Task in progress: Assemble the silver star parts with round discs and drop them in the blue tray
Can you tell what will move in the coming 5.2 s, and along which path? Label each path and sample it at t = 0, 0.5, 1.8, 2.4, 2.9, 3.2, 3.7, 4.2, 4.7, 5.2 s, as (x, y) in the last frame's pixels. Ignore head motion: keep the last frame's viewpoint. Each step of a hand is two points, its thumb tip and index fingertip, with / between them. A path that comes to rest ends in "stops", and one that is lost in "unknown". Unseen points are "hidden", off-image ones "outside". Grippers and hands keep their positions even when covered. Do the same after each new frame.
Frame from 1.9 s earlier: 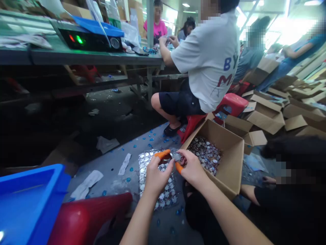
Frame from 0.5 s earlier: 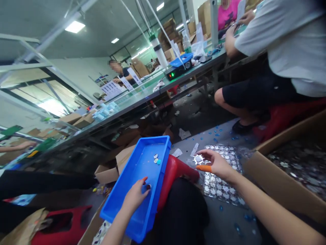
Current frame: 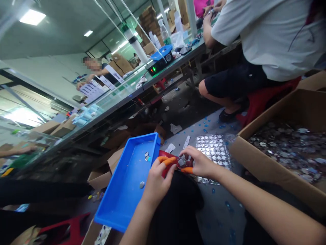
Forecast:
left hand: (174, 166)/(176, 160) (178, 165)/(179, 161) (179, 168)/(180, 167) (181, 171)/(183, 168) (182, 170)/(184, 168) (181, 168)/(183, 165) (180, 167)/(182, 164) (181, 166)/(182, 164) (178, 163)/(176, 160) (153, 165)/(152, 162)
right hand: (183, 170)/(180, 158) (183, 169)/(179, 160) (185, 172)/(181, 162) (184, 171)/(181, 158) (184, 171)/(181, 158) (184, 172)/(181, 159) (185, 174)/(181, 160) stops

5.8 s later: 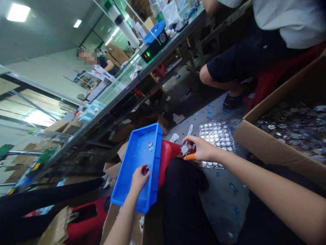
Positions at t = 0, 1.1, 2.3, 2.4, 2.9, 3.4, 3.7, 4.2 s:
silver star part: (184, 149) (186, 150) (184, 150) (185, 150) (186, 146) (190, 143) (190, 145) (189, 148)
round silver disc: (147, 169) (187, 149) (185, 148) (185, 149) (185, 145) (191, 141) (194, 142) (191, 146)
left hand: (149, 169)/(147, 166) (185, 154)/(181, 144) (183, 154)/(181, 149) (184, 154)/(181, 149) (183, 151)/(183, 146) (184, 145)/(185, 138) (184, 146)/(189, 141) (183, 149)/(188, 144)
right hand: (185, 161)/(184, 147) (186, 158)/(183, 147) (185, 157)/(180, 150) (185, 158)/(181, 153) (186, 155)/(183, 152) (189, 139)/(187, 148) (190, 142)/(188, 149) (189, 144)/(186, 151)

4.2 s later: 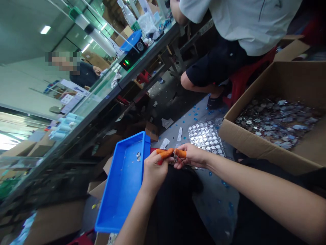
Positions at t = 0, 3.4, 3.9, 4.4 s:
round mirror disc: (138, 154) (138, 154) (138, 156) (164, 119)
right hand: (174, 151)/(173, 158) (130, 152)/(131, 152) (137, 156)/(139, 156) (163, 126)/(166, 123)

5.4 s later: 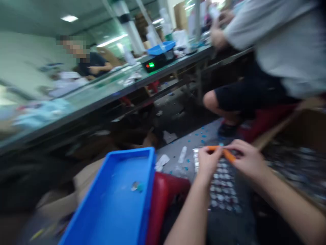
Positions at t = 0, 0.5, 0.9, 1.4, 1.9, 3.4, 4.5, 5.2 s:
round mirror disc: (222, 146) (223, 144) (225, 143) (227, 141) (226, 142) (229, 144) (232, 139) (233, 142)

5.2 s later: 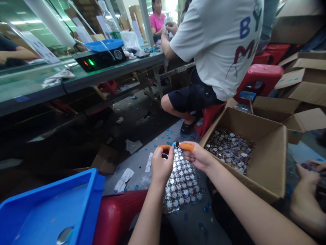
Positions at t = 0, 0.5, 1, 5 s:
round mirror disc: (177, 145) (178, 147) (176, 153) hidden
right hand: (180, 147)/(182, 147) (183, 148)/(187, 151) (180, 152)/(181, 155) unknown

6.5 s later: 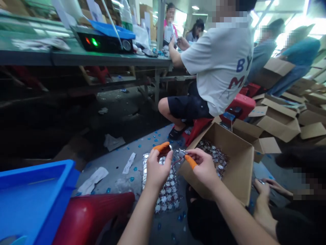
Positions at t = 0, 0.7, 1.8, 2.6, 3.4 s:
round mirror disc: (171, 147) (174, 150) (175, 150) (178, 152) (180, 154)
silver star part: (181, 154) (178, 149) (177, 148) (180, 151) (181, 154)
left hand: (171, 152)/(168, 145) (175, 156)/(174, 147) (173, 155)/(172, 147) (180, 157)/(175, 149) (177, 159)/(179, 151)
right hand: (186, 160)/(184, 154) (178, 153)/(179, 150) (178, 153)/(178, 150) (182, 158)/(180, 150) (182, 158)/(177, 151)

